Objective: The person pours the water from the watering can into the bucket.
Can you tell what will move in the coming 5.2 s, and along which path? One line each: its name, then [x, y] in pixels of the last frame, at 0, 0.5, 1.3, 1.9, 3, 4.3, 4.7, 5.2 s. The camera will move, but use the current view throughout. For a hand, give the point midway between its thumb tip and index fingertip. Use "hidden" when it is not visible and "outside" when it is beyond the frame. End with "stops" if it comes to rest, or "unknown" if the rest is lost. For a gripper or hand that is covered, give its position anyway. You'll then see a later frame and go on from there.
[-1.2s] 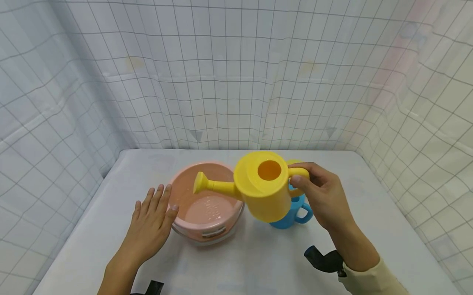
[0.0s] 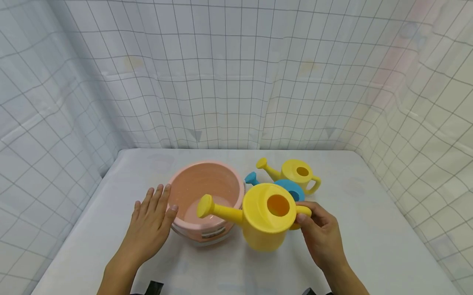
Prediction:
yellow watering can: [268, 217] [266, 229] [263, 243] [257, 253] [250, 259] [245, 259] stops
right hand: [286, 210] [285, 219] [281, 234] [274, 243] [264, 247] [263, 244] [277, 230] [296, 216]

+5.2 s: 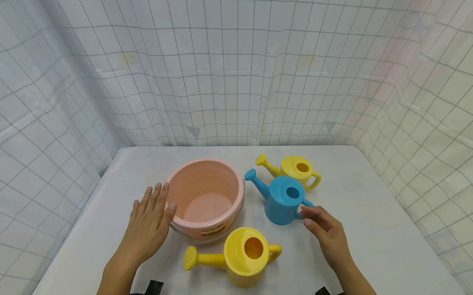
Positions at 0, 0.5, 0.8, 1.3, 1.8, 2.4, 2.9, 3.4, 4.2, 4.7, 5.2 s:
blue watering can: [284, 200] [284, 200] [284, 200] [284, 200] [284, 200] [285, 200] [285, 201] [286, 201] [287, 203] [291, 201] [299, 196]
right hand: [296, 213] [308, 207] [312, 205] [308, 202] [300, 202] [295, 201] [294, 203] [296, 202] [297, 202] [303, 200] [313, 195]

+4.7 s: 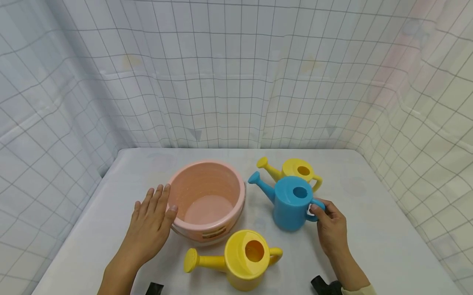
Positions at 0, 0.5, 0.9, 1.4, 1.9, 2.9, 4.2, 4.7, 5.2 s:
blue watering can: [292, 203] [300, 199] [305, 196] [306, 194] [302, 193] [281, 189] [271, 179] [269, 177] [268, 173]
right hand: [304, 203] [314, 198] [321, 195] [324, 191] [319, 188] [299, 180] [282, 164] [276, 161] [272, 157]

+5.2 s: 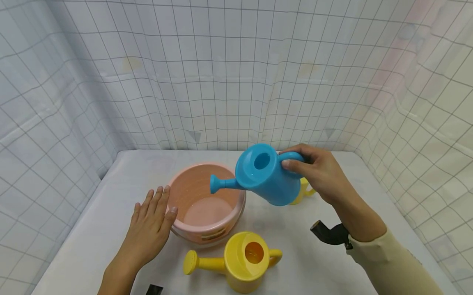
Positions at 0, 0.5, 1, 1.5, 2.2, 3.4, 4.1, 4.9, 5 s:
right hand: [272, 159] [270, 157] [267, 155] [266, 154] [265, 152] unknown

